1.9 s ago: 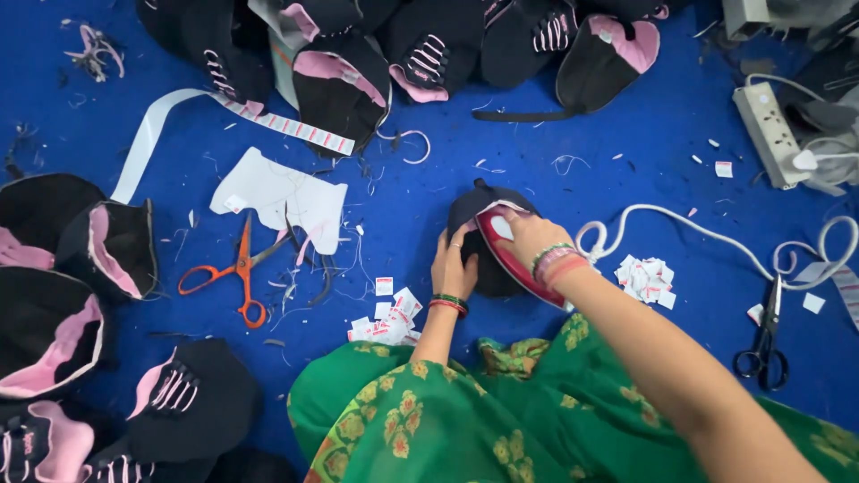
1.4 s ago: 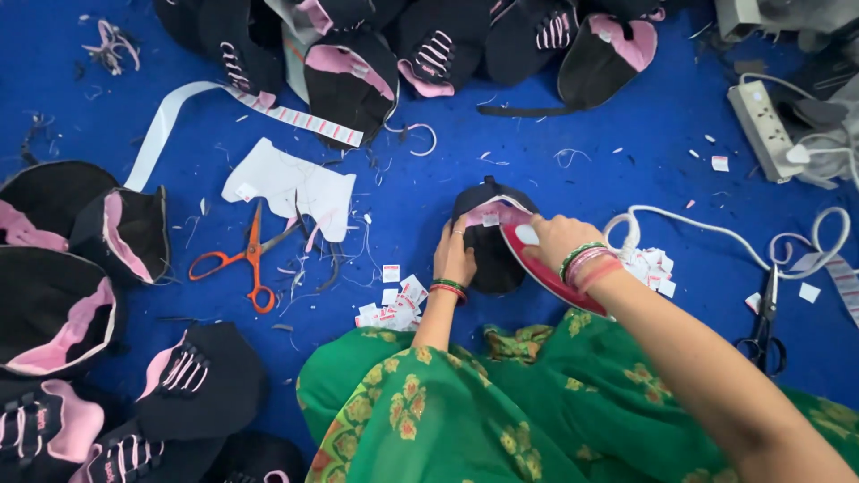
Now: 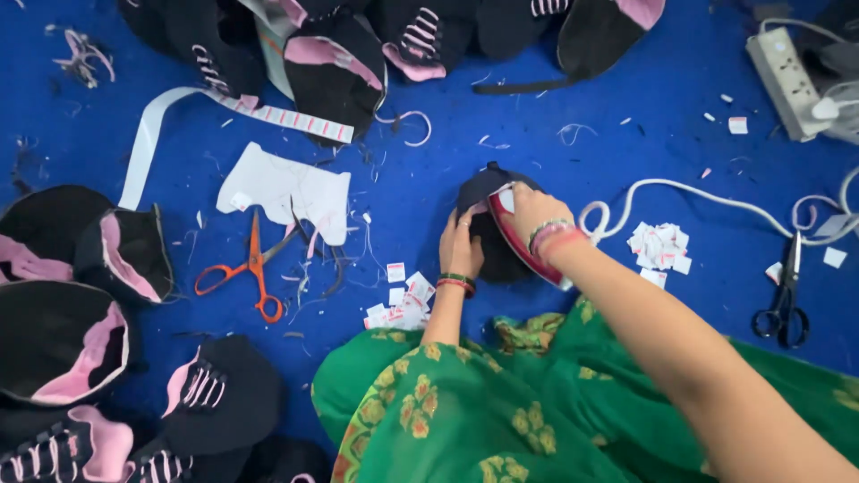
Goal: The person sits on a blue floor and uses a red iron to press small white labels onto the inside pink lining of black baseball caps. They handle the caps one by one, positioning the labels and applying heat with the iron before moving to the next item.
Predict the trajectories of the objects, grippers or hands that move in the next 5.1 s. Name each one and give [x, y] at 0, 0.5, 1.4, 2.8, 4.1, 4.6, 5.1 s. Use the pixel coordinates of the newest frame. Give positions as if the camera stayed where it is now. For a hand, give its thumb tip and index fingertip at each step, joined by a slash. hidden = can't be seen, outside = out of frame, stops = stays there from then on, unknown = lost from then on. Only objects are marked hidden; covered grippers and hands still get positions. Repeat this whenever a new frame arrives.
red iron: [526, 235] [569, 260] [610, 185] [605, 190] stops
black shoe upper with pink lining: hidden hidden hidden [455, 232] [495, 240] [487, 242] [494, 236]
small white label: hidden hidden hidden hidden hidden [399, 270] [490, 218]
left hand: [475, 243]/[472, 213] [466, 235]/[479, 209] [341, 275]/[305, 228] [437, 241]/[405, 221] [438, 254]/[446, 236] [404, 274]/[394, 273] [480, 212]/[478, 210]
right hand: [505, 214]/[520, 196] [537, 236]/[554, 217] [598, 197]/[608, 173] unknown

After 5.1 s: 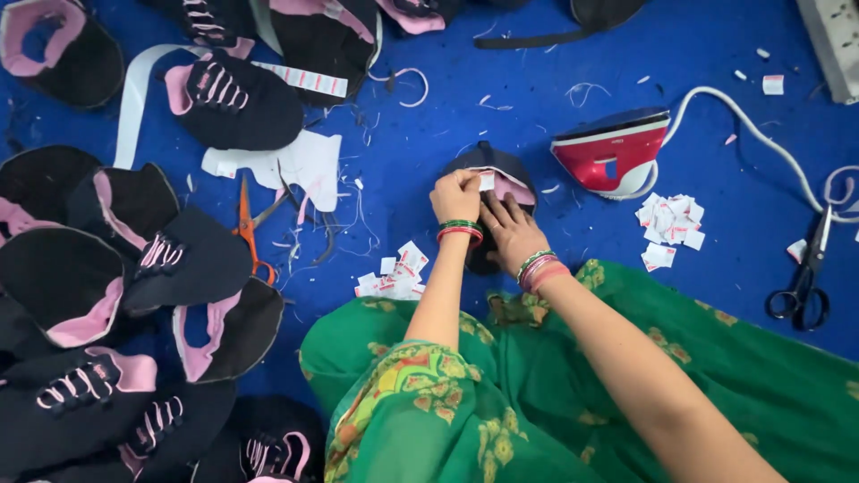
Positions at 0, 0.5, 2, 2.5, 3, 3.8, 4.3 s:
red iron: [611, 154] [611, 154] [611, 154] [597, 147] [514, 220] [519, 226] [522, 220]
left hand: [475, 175]/[474, 172] [469, 183]/[470, 178] [470, 209]/[471, 183] [474, 208]/[472, 182] [477, 208]/[472, 182] [475, 207]/[474, 181] [476, 212]/[450, 176]
right hand: [491, 258]/[480, 200] [489, 255]/[481, 187] [508, 226]/[515, 199] [602, 172]/[630, 150] [502, 209]/[512, 174] [505, 199]/[521, 168] [507, 201]/[514, 169]

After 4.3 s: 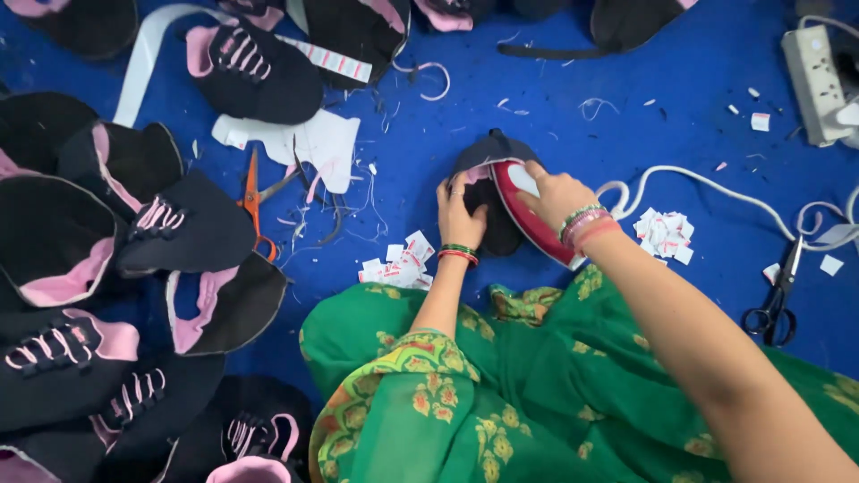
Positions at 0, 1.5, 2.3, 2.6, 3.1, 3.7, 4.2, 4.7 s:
red iron: [537, 211] [526, 202] [530, 218] [527, 206] [623, 227] [646, 118] [608, 165] [613, 170]
black shoe upper with pink lining: [494, 192] [489, 193] [497, 188] [488, 190] [496, 183] [518, 195] [515, 226] outside
black shoe upper with pink lining: [188, 224] [188, 224] [188, 224] [188, 224] [188, 224] [188, 224] [188, 224] [135, 235]
small white label: [492, 172] [492, 172] [492, 172] [492, 168] [492, 161] [526, 165] hidden hidden
left hand: [484, 205]/[463, 168] [482, 209]/[467, 161] [479, 209]/[464, 163] [477, 209]/[462, 162] [474, 199]/[451, 156] [489, 223]/[467, 158] [497, 195]/[518, 182] [199, 178]/[125, 182]
right hand: [519, 194]/[527, 165] [510, 183]/[522, 153] [517, 203]/[533, 171] [514, 191]/[521, 158] [622, 224]/[641, 199] [623, 168]/[641, 134] [599, 194]/[610, 172] [593, 190]/[602, 179]

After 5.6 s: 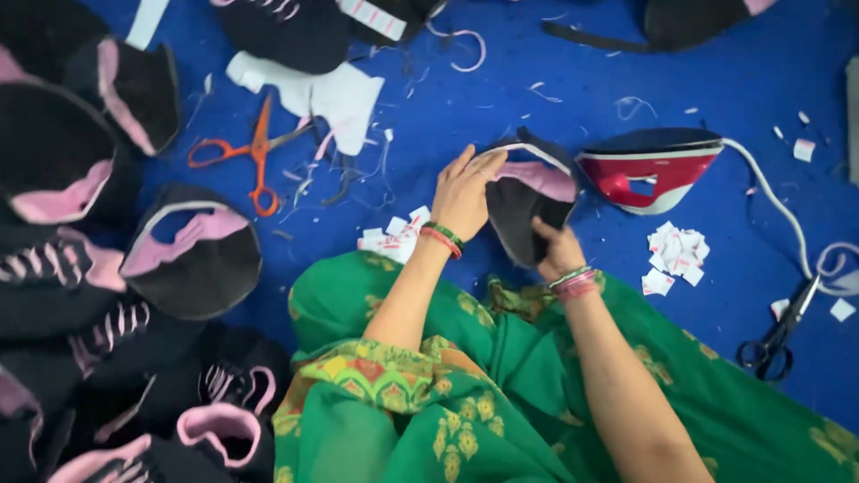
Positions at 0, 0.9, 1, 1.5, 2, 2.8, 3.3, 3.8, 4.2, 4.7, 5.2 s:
black shoe upper with pink lining: [528, 199] [507, 202] [504, 202] [512, 211] [545, 199] [519, 202] [501, 198] [517, 187] [510, 197] stops
small white label: hidden hidden hidden hidden hidden hidden hidden hidden [702, 248] [514, 236] [507, 188]
left hand: [486, 192]/[507, 157] [518, 184]/[500, 191] [515, 194]/[506, 194] [486, 211]/[503, 198] outside [511, 223]/[510, 190] [497, 214]/[500, 187] [512, 210]/[519, 178] [511, 217]/[518, 183] [503, 215]/[512, 184] [500, 183]/[504, 179]
right hand: [532, 220]/[534, 202] [495, 246]/[517, 183] [500, 239]/[512, 187] [504, 256]/[518, 189] [528, 246]/[544, 175] [505, 257]/[528, 201] [628, 264]/[625, 257] [705, 253]/[712, 246] [701, 249]/[711, 244] [527, 241]/[527, 238] [504, 234]/[523, 190]

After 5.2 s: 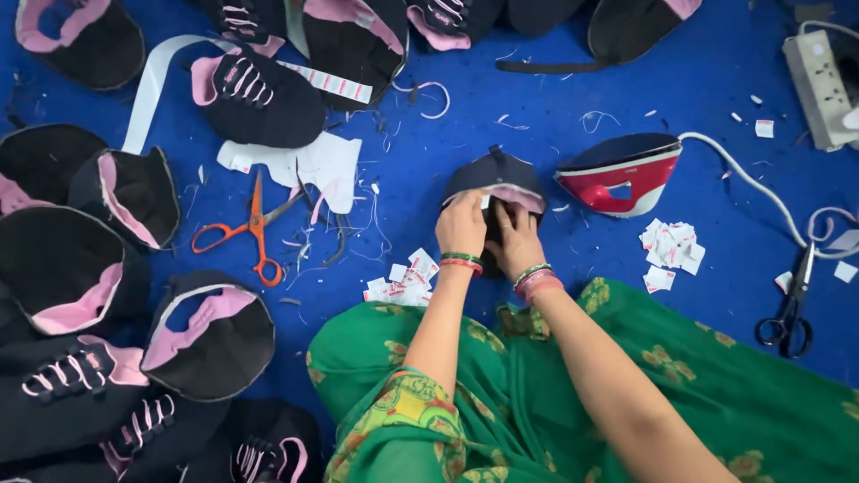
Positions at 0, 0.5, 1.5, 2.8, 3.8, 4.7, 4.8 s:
small white label: [485, 201] [488, 180] [492, 201] hidden hidden [497, 198] [497, 198]
left hand: [477, 198]/[481, 193] [481, 174]/[485, 173] [480, 222]/[487, 199] [483, 228]/[485, 200] [477, 217]/[482, 197] [481, 218]/[488, 193] [482, 221]/[490, 192]
right hand: [491, 246]/[500, 201] [488, 249]/[497, 202] [488, 255]/[495, 205] [498, 237]/[493, 199] [495, 249]/[500, 197] [516, 232]/[502, 194] [516, 229]/[504, 192]

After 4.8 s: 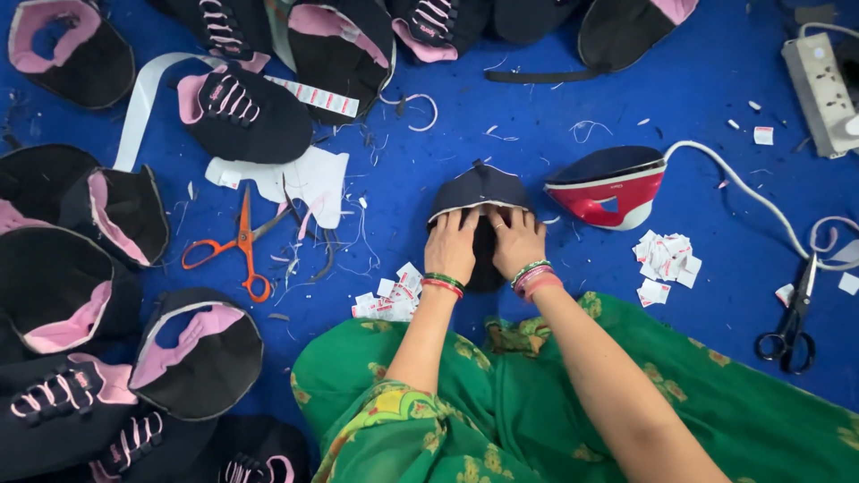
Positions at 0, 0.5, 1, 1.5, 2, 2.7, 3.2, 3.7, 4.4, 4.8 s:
red iron: [607, 189] [607, 189] [607, 189] [604, 189] [538, 257] [540, 253] [523, 244] [541, 265] [527, 245] [547, 262]
right hand: [501, 242]/[489, 204] [500, 244]/[488, 205] [535, 238]/[535, 230] [607, 205]/[631, 190] [516, 251]/[530, 218] [513, 232]/[529, 203] [496, 233]/[507, 201] [514, 257]/[529, 226] [506, 231]/[523, 202] [515, 244]/[537, 213]

